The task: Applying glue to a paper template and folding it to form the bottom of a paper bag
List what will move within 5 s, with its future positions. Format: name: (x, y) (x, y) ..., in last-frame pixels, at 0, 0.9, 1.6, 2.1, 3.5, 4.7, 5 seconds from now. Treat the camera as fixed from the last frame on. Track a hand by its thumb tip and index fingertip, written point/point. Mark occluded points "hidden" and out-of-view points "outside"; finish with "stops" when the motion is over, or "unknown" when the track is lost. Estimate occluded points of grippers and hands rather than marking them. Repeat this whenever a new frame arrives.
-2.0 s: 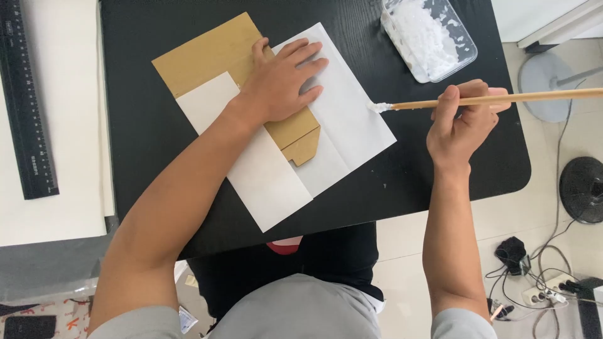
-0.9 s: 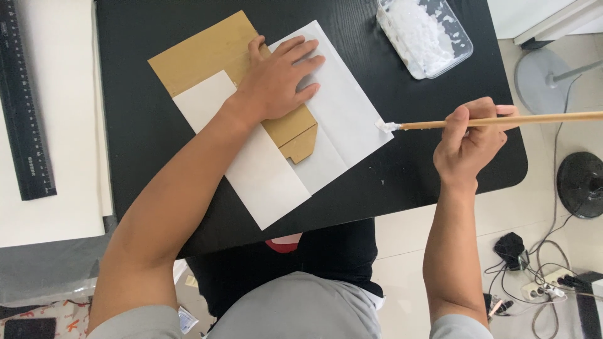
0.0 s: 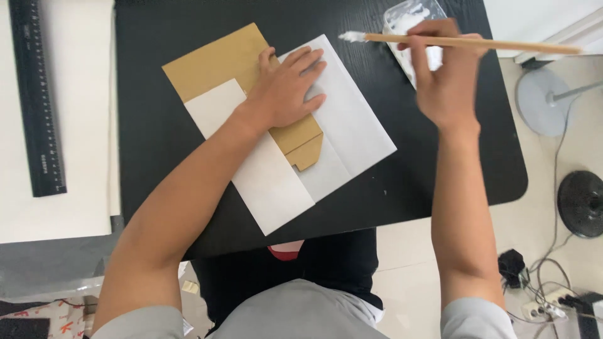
long wooden glue brush: (462, 42) (427, 47) (434, 45) (411, 48) (433, 43) (451, 43) (460, 35)
right hand: (412, 34)/(411, 35) (385, 36)/(384, 35) (389, 36)/(387, 36) (373, 41)/(369, 42) (385, 38)/(385, 39) (396, 41)/(395, 48) (401, 44)/(397, 50)

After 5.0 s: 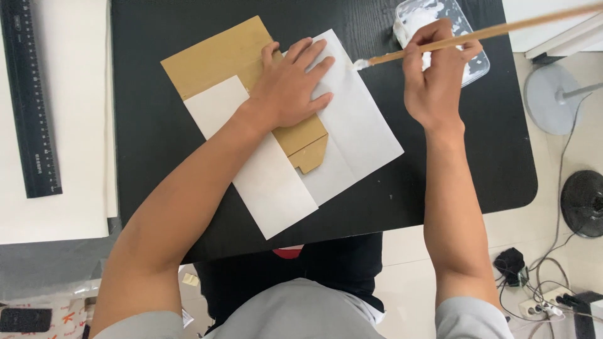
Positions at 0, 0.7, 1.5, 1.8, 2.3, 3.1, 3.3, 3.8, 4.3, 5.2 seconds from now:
long wooden glue brush: (481, 35) (474, 38) (484, 67) (479, 84) (485, 91) (488, 70) (490, 76) (490, 75) (497, 77) (498, 76)
right hand: (415, 43)/(411, 50) (421, 48)/(414, 55) (436, 56)/(436, 62) (417, 70)/(418, 74) (425, 77)/(422, 81) (427, 73)/(421, 80) (428, 62)/(422, 73) (414, 79)/(415, 86) (430, 91)/(428, 93) (438, 80)/(436, 89)

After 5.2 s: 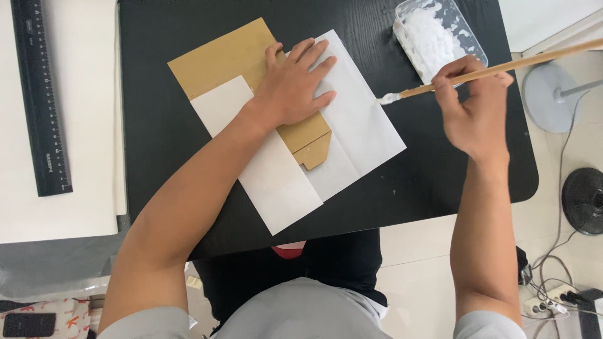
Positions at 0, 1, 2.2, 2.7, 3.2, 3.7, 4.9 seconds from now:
long wooden glue brush: (496, 70) (504, 106) (534, 75) (511, 109) (506, 112) (505, 105) (509, 100)
right hand: (438, 76)/(436, 84) (443, 99)/(442, 99) (520, 72)/(511, 73) (452, 106)/(447, 109) (447, 104)/(446, 104) (443, 101)/(442, 100) (451, 113)/(448, 119)

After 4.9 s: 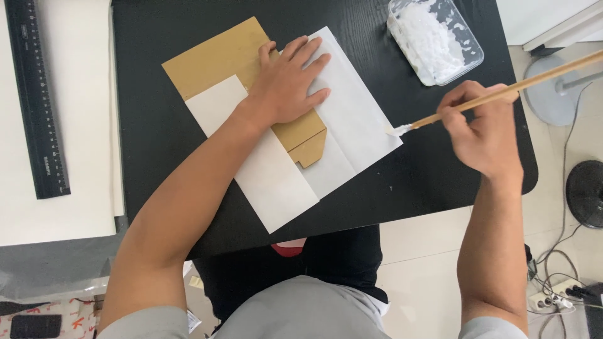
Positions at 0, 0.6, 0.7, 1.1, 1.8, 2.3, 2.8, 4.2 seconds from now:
long wooden glue brush: (503, 92) (504, 98) (502, 100) (505, 93) (506, 83) (514, 102) (533, 80) (515, 118)
right hand: (446, 107)/(443, 113) (452, 93)/(449, 100) (438, 95)/(434, 101) (448, 89)/(443, 101) (444, 97)/(439, 113) (469, 98)/(462, 113) (489, 67)/(485, 72) (462, 114)/(459, 125)

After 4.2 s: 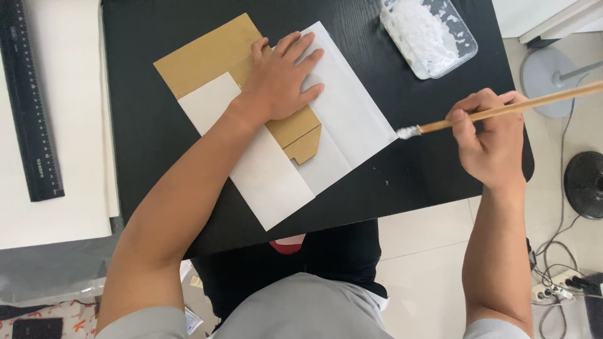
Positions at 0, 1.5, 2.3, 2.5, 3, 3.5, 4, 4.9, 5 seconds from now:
long wooden glue brush: (509, 108) (506, 90) (472, 45) (437, 20) (427, 19) (427, 23) (444, 36) (519, 84) (555, 59)
right hand: (456, 106)/(453, 118) (455, 96)/(447, 111) (399, 46)/(403, 44) (376, 23)/(381, 25) (376, 38)/(378, 42) (391, 36)/(390, 48) (416, 51)/(413, 65) (485, 80)/(481, 88) (518, 48)/(525, 48)

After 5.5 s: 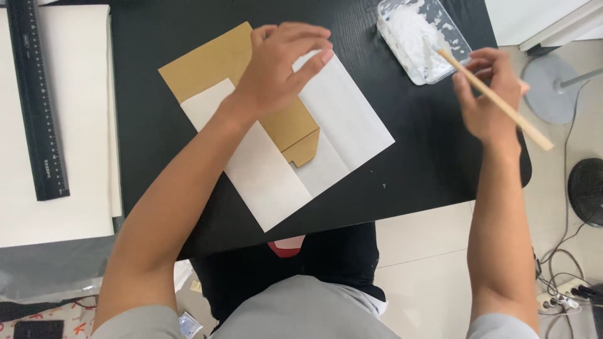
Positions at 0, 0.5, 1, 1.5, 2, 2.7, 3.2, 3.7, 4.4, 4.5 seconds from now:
long wooden glue brush: (488, 92) (461, 125) stops
white paper sheet: (316, 161) (316, 161) (316, 161) (316, 161) (319, 161) (328, 160) (331, 156) (308, 152) (308, 136) (308, 136)
brown cardboard template: (252, 91) (252, 91) (252, 91) (252, 91) (252, 91) (252, 91) (257, 97) (271, 94) stops
left hand: (328, 53)/(333, 55) (225, 122)/(212, 128) (214, 162)/(213, 155) (224, 165)/(219, 156) (228, 167)/(225, 163) (235, 169)/(238, 166) (235, 167)/(240, 168) (272, 180)/(271, 156) (285, 174)/(290, 145) (286, 174)/(290, 146)
right hand: (459, 77)/(472, 59) (443, 127)/(470, 92) (436, 156)/(438, 147) (381, 191)/(361, 174) (402, 122)/(403, 94) (361, 63)/(363, 78) (362, 61)/(365, 72) (329, 99)/(330, 110) (312, 129)/(317, 129) (311, 129)/(317, 129)

